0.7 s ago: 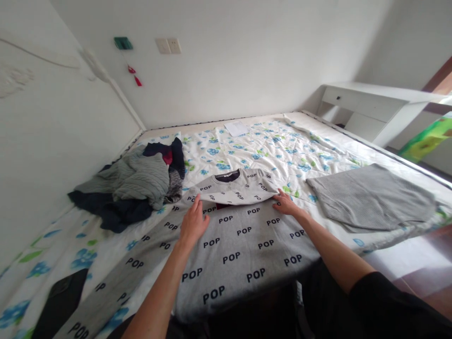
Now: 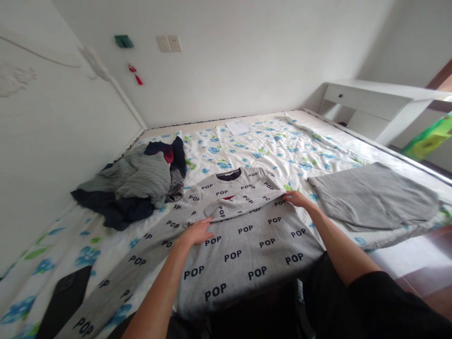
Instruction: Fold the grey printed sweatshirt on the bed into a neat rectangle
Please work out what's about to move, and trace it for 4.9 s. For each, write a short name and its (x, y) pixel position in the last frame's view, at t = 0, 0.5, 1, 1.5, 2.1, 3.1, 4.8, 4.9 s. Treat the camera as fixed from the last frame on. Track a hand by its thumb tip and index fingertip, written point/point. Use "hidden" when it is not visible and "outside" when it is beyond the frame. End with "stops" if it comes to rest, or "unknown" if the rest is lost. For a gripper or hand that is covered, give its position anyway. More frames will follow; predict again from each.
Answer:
left hand: (211, 235)/(214, 228) (206, 215)/(204, 212) (196, 209)/(195, 205) (213, 222)/(218, 221) (210, 221)/(217, 220) (211, 219)/(217, 219) (217, 219)/(218, 208) (216, 219)/(218, 208)

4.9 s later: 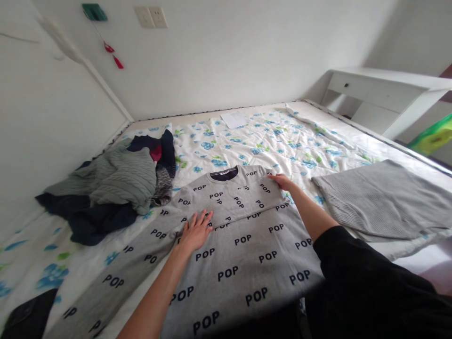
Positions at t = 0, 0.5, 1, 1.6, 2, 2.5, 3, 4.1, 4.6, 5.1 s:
right hand: (266, 176)/(271, 179) (269, 181)/(275, 182) (285, 201)/(287, 198) (292, 200)/(285, 197) (290, 201)/(285, 195) (288, 200)/(283, 199) (286, 200)/(290, 205) (278, 196)/(274, 180) (264, 190)/(266, 180) (247, 189)/(246, 179)

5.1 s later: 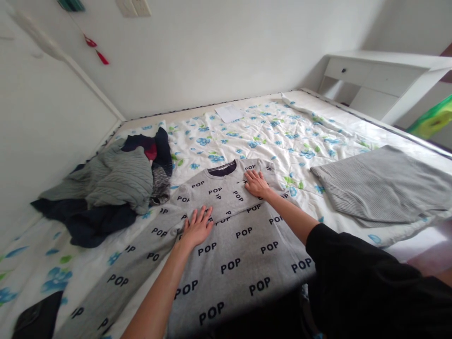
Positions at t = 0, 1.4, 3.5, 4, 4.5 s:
left hand: (210, 221)/(210, 208) (212, 221)/(211, 209) (189, 258)/(191, 245) outside outside
right hand: (245, 183)/(244, 173) (265, 171)/(272, 163) unknown

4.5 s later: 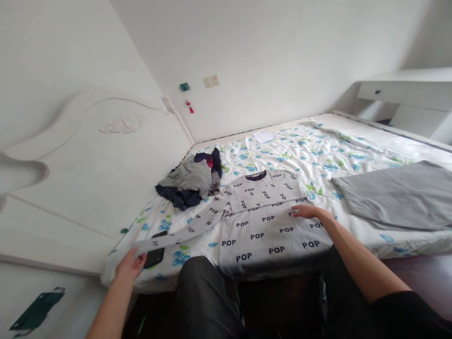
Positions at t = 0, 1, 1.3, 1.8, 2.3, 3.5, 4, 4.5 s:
grey sweatshirt with POP print: (266, 220) (263, 221) (264, 224) (264, 225) (263, 226) (264, 227) (261, 228) (259, 228)
left hand: (139, 244)/(139, 239) (228, 211)/(230, 204) (231, 209)/(233, 206) (226, 211)/(227, 210) (231, 210)/(232, 208) (233, 210)/(230, 209) (228, 183)/(226, 186) (229, 183)/(227, 186)
right hand: (289, 216)/(289, 210) (297, 194)/(298, 191) (301, 193)/(303, 191) (298, 185)/(296, 184) (290, 189)/(289, 182) (298, 192)/(296, 186) (296, 192)/(298, 189) (296, 190)/(299, 191)

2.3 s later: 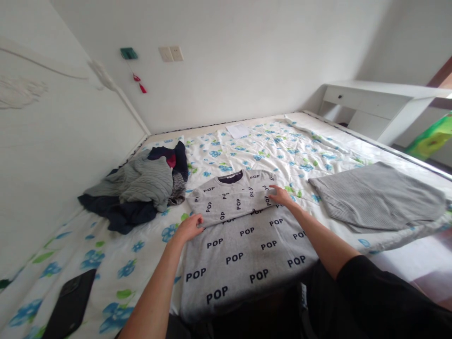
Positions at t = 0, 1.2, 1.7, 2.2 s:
left hand: (201, 229)/(202, 226) (203, 228)/(199, 228) (197, 192)/(193, 195) (198, 191)/(196, 194)
right hand: (271, 195)/(270, 187) (278, 198)/(277, 191) (276, 198)/(278, 194) (276, 196)/(279, 197)

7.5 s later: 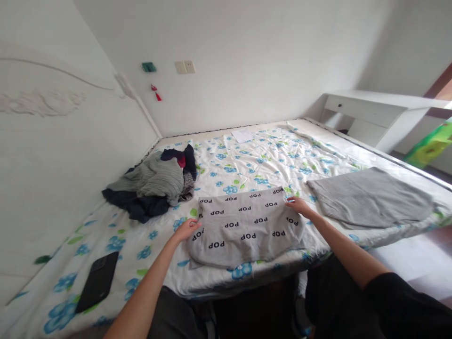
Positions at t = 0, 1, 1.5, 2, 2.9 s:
left hand: (203, 224)/(198, 223) (206, 216)/(200, 218) (202, 256)/(191, 254) (194, 239)/(190, 239) (205, 219)/(203, 217)

